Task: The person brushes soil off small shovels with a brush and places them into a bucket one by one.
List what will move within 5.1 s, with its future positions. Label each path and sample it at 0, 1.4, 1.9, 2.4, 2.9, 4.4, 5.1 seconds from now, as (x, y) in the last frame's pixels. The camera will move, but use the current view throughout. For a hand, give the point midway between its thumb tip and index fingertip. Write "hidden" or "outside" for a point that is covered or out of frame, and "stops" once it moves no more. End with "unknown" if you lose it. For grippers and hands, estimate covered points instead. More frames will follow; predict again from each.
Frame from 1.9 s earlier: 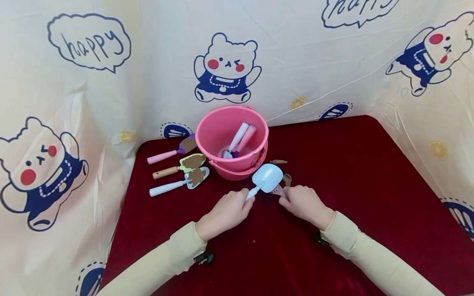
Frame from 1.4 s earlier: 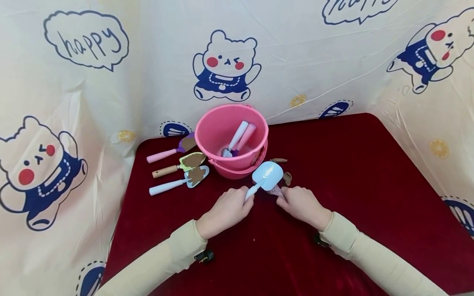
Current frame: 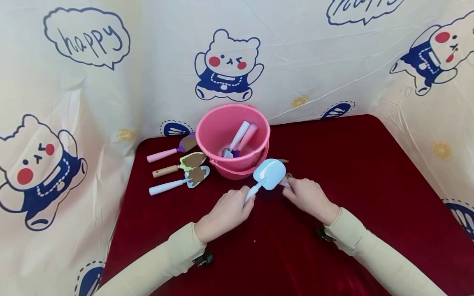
light blue square-bladed shovel: (264, 179) (264, 180) (265, 181) (262, 173) (236, 136) stops
left hand: (244, 201) (244, 201) (245, 203) (237, 194) (215, 153) (225, 143) (181, 158)

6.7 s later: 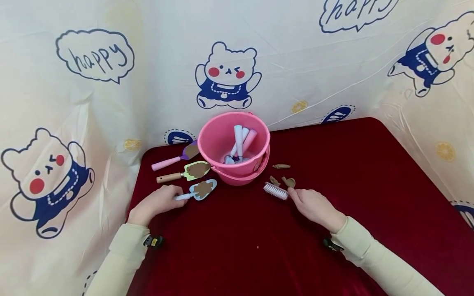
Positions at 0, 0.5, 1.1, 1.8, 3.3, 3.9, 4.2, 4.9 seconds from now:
light blue pointed shovel: (196, 193) (215, 203) (244, 202) (259, 195) stops
mauve cleaning brush: (280, 192) (279, 193) (276, 190) (274, 186) stops
left hand: (176, 202) (193, 211) (224, 211) (241, 205) stops
right hand: (286, 199) (285, 198) (282, 197) (279, 196) (275, 203) stops

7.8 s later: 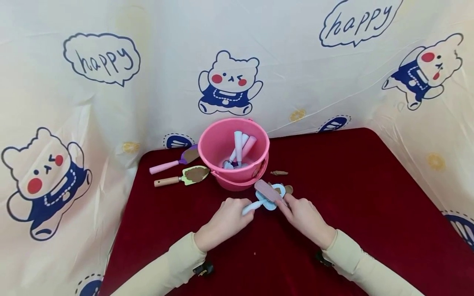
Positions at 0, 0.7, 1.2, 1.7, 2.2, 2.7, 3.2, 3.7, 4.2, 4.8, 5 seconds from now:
light blue pointed shovel: (261, 202) (262, 199) (263, 199) (261, 199) (260, 199) (260, 197) (262, 197) (262, 197) (264, 196) (264, 192) (264, 191)
mauve cleaning brush: (271, 193) (273, 189) (276, 189) (273, 193) (270, 195) (271, 194) (270, 193) (270, 193) (287, 179) (289, 193) (283, 200)
right hand: (274, 208) (276, 203) (281, 202) (279, 206) (277, 207) (277, 206) (276, 205) (276, 205) (289, 195) (287, 204) (283, 211)

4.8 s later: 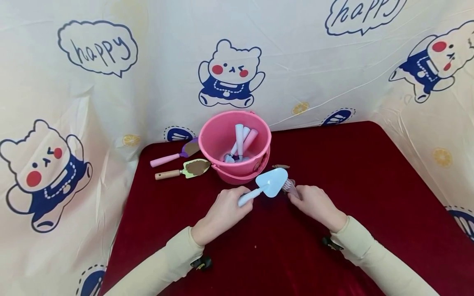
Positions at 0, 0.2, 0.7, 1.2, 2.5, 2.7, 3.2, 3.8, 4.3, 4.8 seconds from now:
light blue pointed shovel: (265, 187) (265, 186) (267, 187) (266, 186) (269, 186) (268, 187) (267, 185) (268, 187) (264, 187) (235, 143)
mauve cleaning brush: (290, 188) (284, 195) (285, 195) (286, 195) (288, 195) (291, 189) (289, 191) (280, 199) (291, 179) (289, 181)
left hand: (244, 199) (245, 199) (246, 201) (246, 200) (248, 202) (246, 203) (246, 200) (246, 202) (242, 198) (209, 153)
right hand: (288, 199) (284, 205) (286, 205) (284, 204) (287, 205) (289, 202) (288, 203) (284, 209) (292, 197) (290, 197)

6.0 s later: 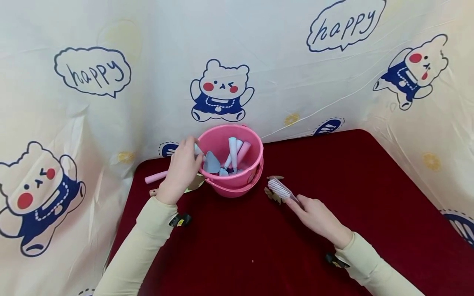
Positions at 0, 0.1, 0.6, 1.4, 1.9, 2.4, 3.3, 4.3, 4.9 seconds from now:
green shovel with wooden handle: (194, 184) (194, 184) (194, 184) (182, 185) (183, 185) (184, 186) (195, 208) (244, 215) (258, 205)
mauve cleaning brush: (283, 192) (283, 191) (281, 192) (277, 196) (278, 196) (278, 198) (274, 198) (270, 198) (262, 205)
left hand: (193, 148) (194, 147) (190, 148) (164, 185) (165, 193) (167, 196) (175, 219) (222, 226) (238, 218)
right hand: (286, 206) (286, 207) (284, 207) (281, 211) (282, 210) (283, 211) (279, 211) (276, 206) (266, 218)

